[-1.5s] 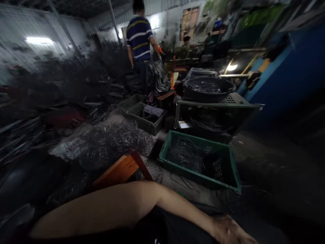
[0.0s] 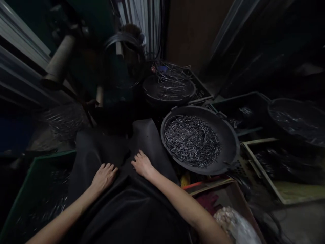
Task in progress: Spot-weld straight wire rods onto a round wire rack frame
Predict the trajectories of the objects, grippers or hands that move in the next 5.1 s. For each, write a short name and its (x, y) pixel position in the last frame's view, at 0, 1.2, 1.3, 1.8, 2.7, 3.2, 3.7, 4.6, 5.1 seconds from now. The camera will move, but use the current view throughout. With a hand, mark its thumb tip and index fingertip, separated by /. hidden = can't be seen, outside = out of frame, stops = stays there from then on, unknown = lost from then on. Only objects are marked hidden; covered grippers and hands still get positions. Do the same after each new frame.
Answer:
round wire rack frame: (172, 80) (196, 109) (190, 112) (124, 137) (118, 149) (108, 145) (109, 110) (113, 134) (113, 136)
left hand: (113, 173)/(117, 170) (93, 150)/(92, 144) (90, 151)/(87, 143) (70, 168)/(62, 144) (102, 156)/(100, 146) (49, 137)/(66, 139) (33, 113)/(47, 120) (70, 119)/(81, 120) (60, 116)/(74, 121)
right hand: (133, 165)/(133, 161) (200, 107)/(207, 108) (185, 107)/(193, 104) (85, 139)/(102, 130) (91, 175)/(90, 174) (104, 122)/(110, 118) (88, 115)/(96, 114) (99, 110)/(103, 106) (94, 115)/(103, 112)

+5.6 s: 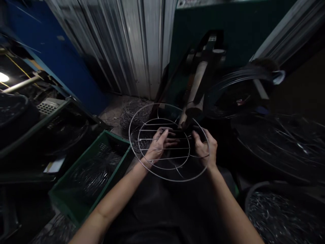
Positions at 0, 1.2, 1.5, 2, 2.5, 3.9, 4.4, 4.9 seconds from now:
round wire rack frame: (169, 143) (167, 140) (168, 139) (167, 142) (166, 136) (166, 138) (166, 138) (166, 146)
left hand: (171, 129)/(171, 129) (169, 128)/(169, 126) (169, 128)/(168, 127) (165, 129)/(163, 130) (162, 125)/(161, 126) (167, 127)/(172, 123) (171, 125)/(175, 130) (165, 128)/(166, 131)
right hand: (195, 130)/(195, 127) (190, 121)/(191, 121) (197, 140)/(197, 132) (195, 129)/(196, 128) (191, 123)/(192, 124) (191, 124)/(195, 126) (195, 148)/(198, 137) (193, 128)/(196, 130)

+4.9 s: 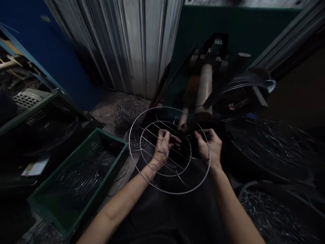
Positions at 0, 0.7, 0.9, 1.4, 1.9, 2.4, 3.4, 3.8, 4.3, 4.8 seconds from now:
round wire rack frame: (169, 150) (170, 145) (170, 146) (171, 148) (170, 142) (171, 146) (167, 140) (167, 139) (171, 145) (176, 141)
left hand: (169, 131)/(168, 135) (169, 127)/(169, 131) (169, 128)/(169, 131) (162, 132)/(162, 133) (161, 128)/(161, 129) (164, 133)/(163, 134) (160, 131)/(159, 132) (161, 131)/(160, 132) (164, 141)/(162, 134) (174, 137)/(177, 133)
right hand: (195, 132)/(198, 134) (196, 127)/(198, 128) (201, 146)/(202, 138) (196, 131)/(199, 133) (194, 126)/(196, 126) (202, 146)/(201, 140) (194, 129)/(193, 127) (196, 129)/(195, 125) (202, 147)/(199, 143) (202, 135)/(205, 137)

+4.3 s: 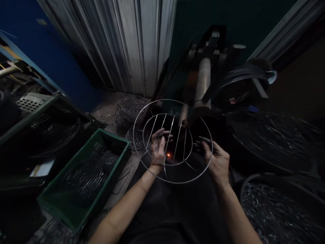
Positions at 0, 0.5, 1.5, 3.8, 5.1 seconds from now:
round wire rack frame: (171, 141) (177, 137) (172, 148) (167, 146) (168, 138)
left hand: (164, 137)/(162, 131) (174, 133)/(177, 129) (168, 133)/(170, 137) (170, 130)/(172, 134) (171, 125)/(173, 129)
right hand: (202, 141)/(200, 137) (202, 129)/(205, 131) (203, 138)/(202, 133) (187, 129)/(187, 130) (192, 123)/(193, 124)

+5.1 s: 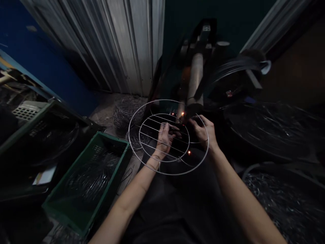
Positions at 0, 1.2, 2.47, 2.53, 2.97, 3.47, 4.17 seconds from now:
round wire rack frame: (167, 137) (175, 153) (183, 181) (184, 177) (180, 169) (182, 171) (186, 179)
left hand: (169, 123)/(171, 128) (178, 141)/(177, 144) unknown
right hand: (190, 120)/(190, 121) (216, 175)/(214, 169) (209, 179)/(200, 163) (208, 175)/(200, 160) (250, 125)/(243, 116) (244, 69)/(240, 70) (228, 134)/(224, 128)

